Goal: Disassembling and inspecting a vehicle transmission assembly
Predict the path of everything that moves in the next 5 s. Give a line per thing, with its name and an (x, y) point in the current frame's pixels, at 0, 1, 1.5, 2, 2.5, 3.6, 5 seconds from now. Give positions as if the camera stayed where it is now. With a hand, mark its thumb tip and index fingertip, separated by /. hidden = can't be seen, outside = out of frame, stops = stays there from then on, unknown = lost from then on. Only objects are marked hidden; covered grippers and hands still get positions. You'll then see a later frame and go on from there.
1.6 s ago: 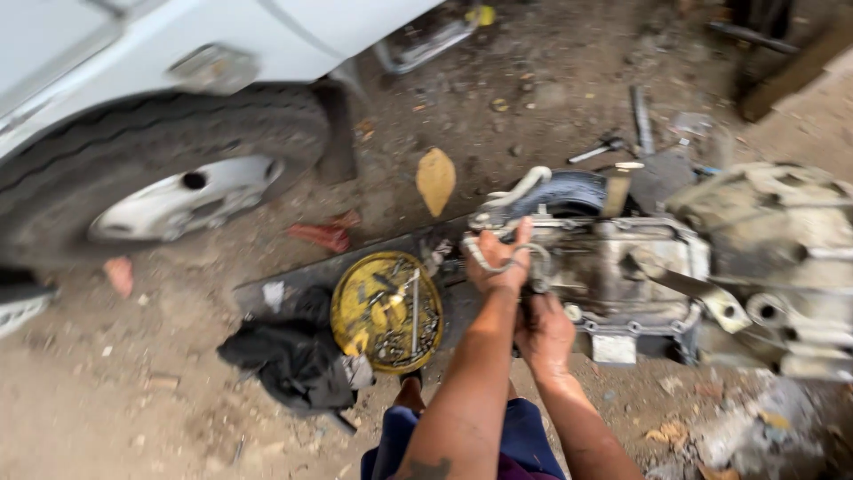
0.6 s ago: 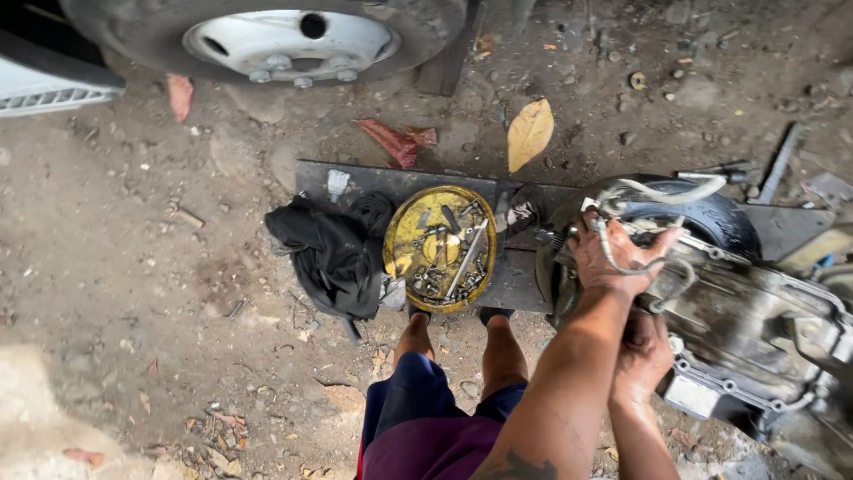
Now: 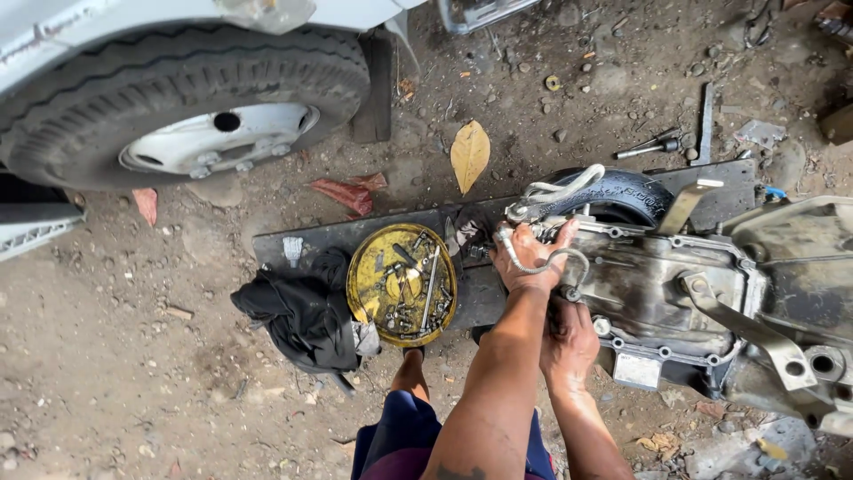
right hand: (545, 312)/(551, 309) (542, 306)/(547, 304) (544, 307)/(545, 302) (541, 307)/(545, 305) (541, 308)/(548, 310) (540, 308)/(545, 302) (720, 343)/(737, 330)

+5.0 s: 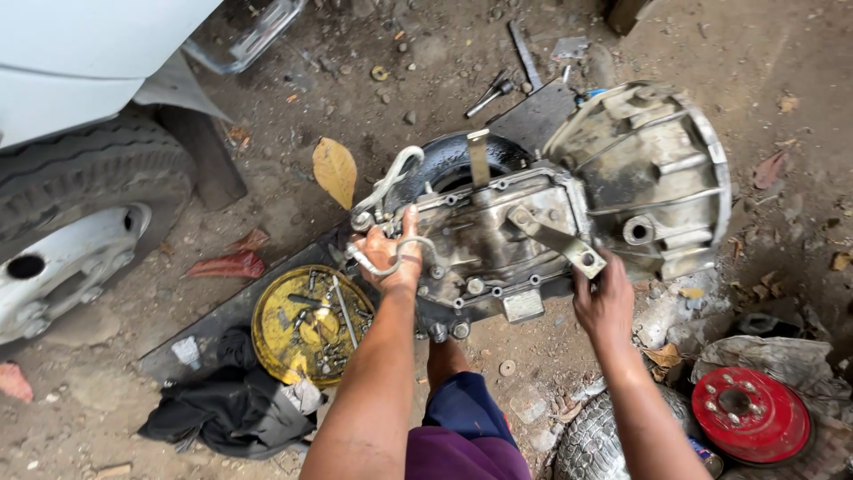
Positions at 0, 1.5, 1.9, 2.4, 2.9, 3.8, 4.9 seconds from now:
large black garment: (227, 413) (227, 413) (227, 413) (227, 413) (227, 413) (227, 413) (181, 420)
left hand: (415, 211)/(387, 231) (423, 214)/(397, 237) (422, 213)/(396, 236) (422, 208)/(397, 234) (416, 202)/(394, 228) (335, 378)/(314, 371) (222, 459)/(206, 457)
right hand: (578, 269)/(585, 253) (571, 180)/(575, 178) (561, 174)/(582, 190) (563, 182)/(574, 195) (567, 247)/(580, 247) (425, 365)/(429, 357) (214, 423)/(220, 419)

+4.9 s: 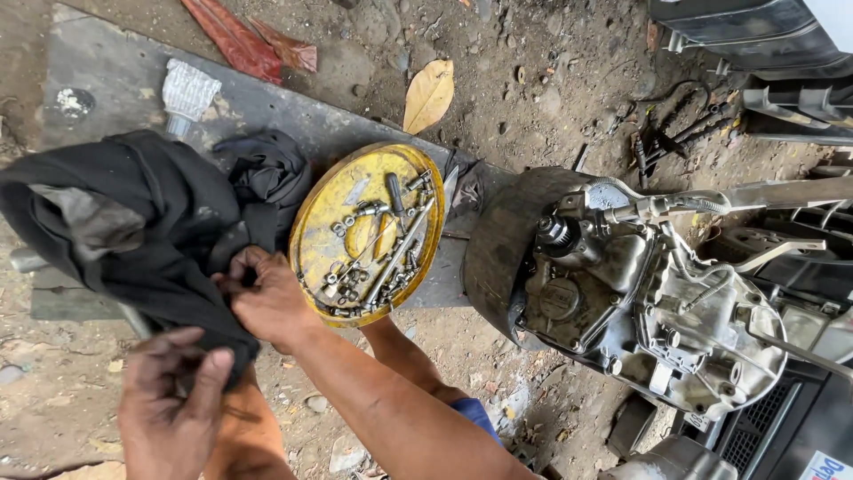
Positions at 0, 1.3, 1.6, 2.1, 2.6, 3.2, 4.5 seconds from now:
yellow round tray of bolts and tools: (367, 235) (367, 235) (406, 227) (411, 228) (439, 229) (451, 298) (458, 220)
large black garment: (127, 233) (226, 233) (226, 233) (226, 233) (226, 233) (226, 233) outside
small dark gray rag: (264, 173) (264, 173) (264, 173) (264, 173) (264, 173) (264, 173) (288, 201)
left hand: (221, 360)/(180, 339) (286, 329)/(265, 315) (316, 299)/(262, 270) (304, 267)/(271, 224) (375, 261)/(369, 264) (377, 307)/(386, 326) outside
right hand: (221, 285)/(232, 284) (463, 266)/(463, 267) (452, 271)/(452, 271) (463, 259)/(467, 256) (478, 265)/(479, 263) (487, 334)/(488, 334) (355, 230)/(317, 203)

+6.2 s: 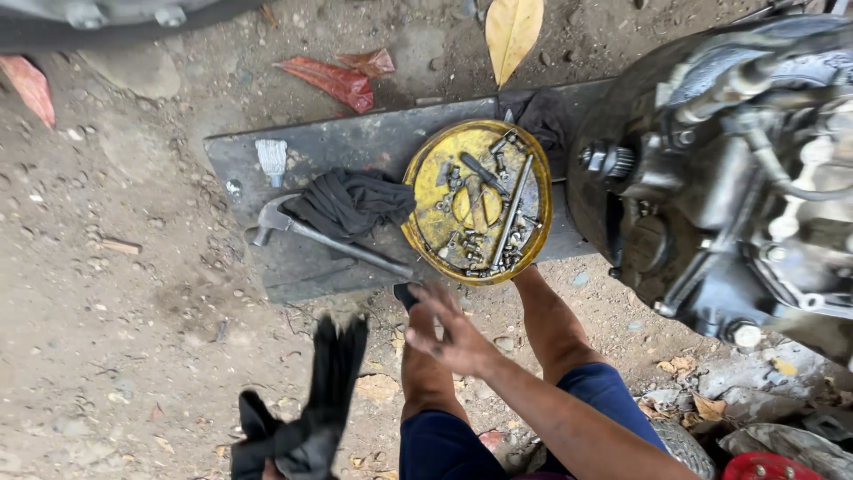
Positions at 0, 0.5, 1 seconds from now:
large black garment: (296, 427) outside outside
right hand: (403, 334)/(407, 285) outside outside

